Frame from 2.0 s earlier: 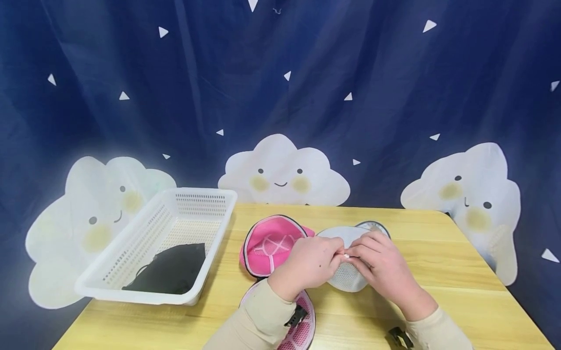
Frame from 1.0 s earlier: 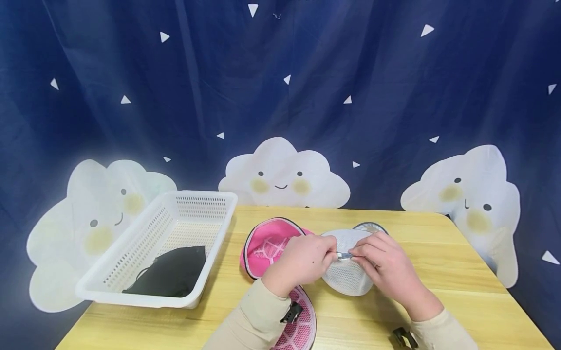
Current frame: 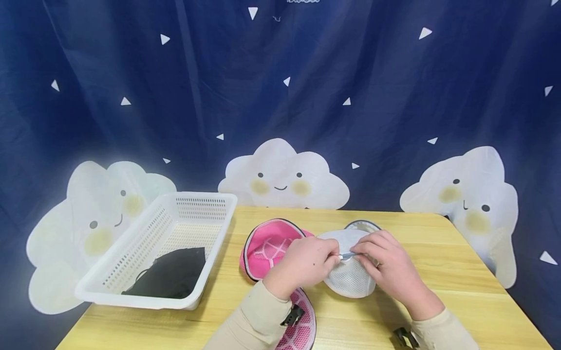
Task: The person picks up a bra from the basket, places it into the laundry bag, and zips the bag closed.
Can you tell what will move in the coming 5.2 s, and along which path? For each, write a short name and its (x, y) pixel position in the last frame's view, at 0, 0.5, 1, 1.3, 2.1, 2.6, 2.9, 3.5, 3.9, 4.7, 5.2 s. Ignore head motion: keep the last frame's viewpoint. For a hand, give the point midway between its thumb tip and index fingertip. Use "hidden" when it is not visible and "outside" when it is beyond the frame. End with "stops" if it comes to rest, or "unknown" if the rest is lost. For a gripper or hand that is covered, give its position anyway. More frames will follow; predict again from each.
right hand: (353, 255) (351, 258) (348, 260) (343, 266) (345, 269) (347, 268) (347, 267) (348, 267) (346, 265) (340, 268) (342, 269)

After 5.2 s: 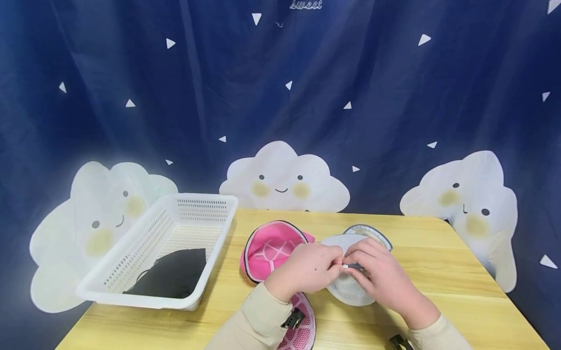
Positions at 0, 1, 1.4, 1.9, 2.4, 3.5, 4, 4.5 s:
right hand: (343, 270) (350, 263) (353, 260) (350, 262) (343, 265) (351, 262) (352, 259) (346, 263)

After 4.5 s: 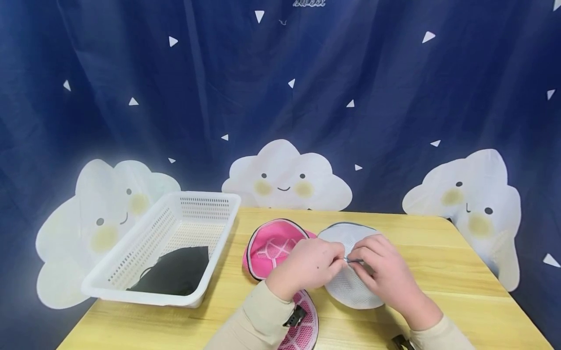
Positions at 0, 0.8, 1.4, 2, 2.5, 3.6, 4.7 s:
left hand: (339, 266) (342, 267) (340, 268) (337, 264) (330, 257) (341, 268) (330, 256)

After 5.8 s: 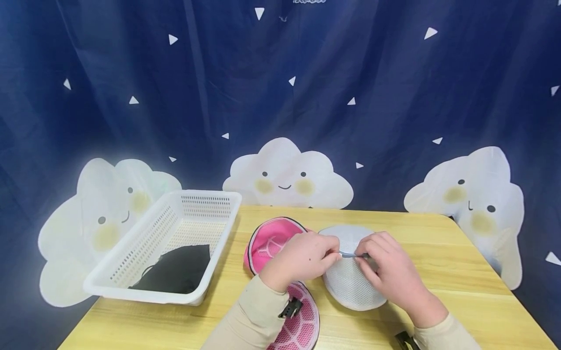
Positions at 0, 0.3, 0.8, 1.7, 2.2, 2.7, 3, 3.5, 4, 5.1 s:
left hand: (335, 259) (336, 261) (337, 262) (333, 263) (329, 262) (330, 260) (332, 260) (340, 267) stops
right hand: (357, 258) (356, 259) (356, 260) (354, 261) (353, 263) (356, 261) (356, 261) (350, 264) (348, 265) (346, 265)

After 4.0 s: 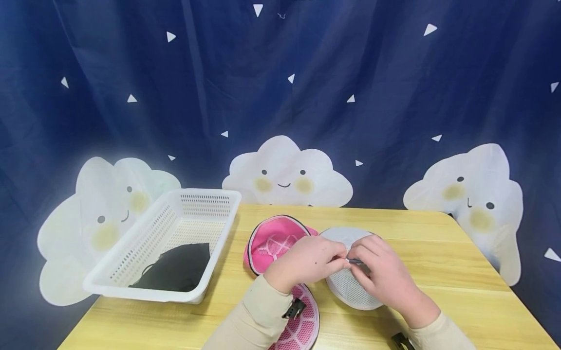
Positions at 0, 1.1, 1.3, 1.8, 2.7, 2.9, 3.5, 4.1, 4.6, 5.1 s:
left hand: (342, 267) (338, 265) (338, 266) (335, 270) (324, 258) (328, 261) (338, 265) (339, 267) (336, 263) (330, 260)

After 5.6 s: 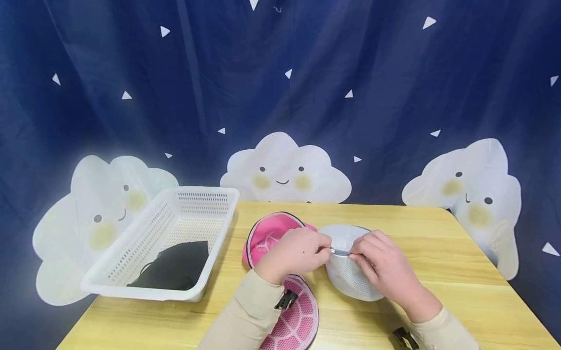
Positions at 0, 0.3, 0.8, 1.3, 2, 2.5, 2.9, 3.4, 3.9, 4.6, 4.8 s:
left hand: (321, 254) (323, 255) (327, 257) (332, 260) (329, 260) (324, 255) (320, 252) (329, 259) stops

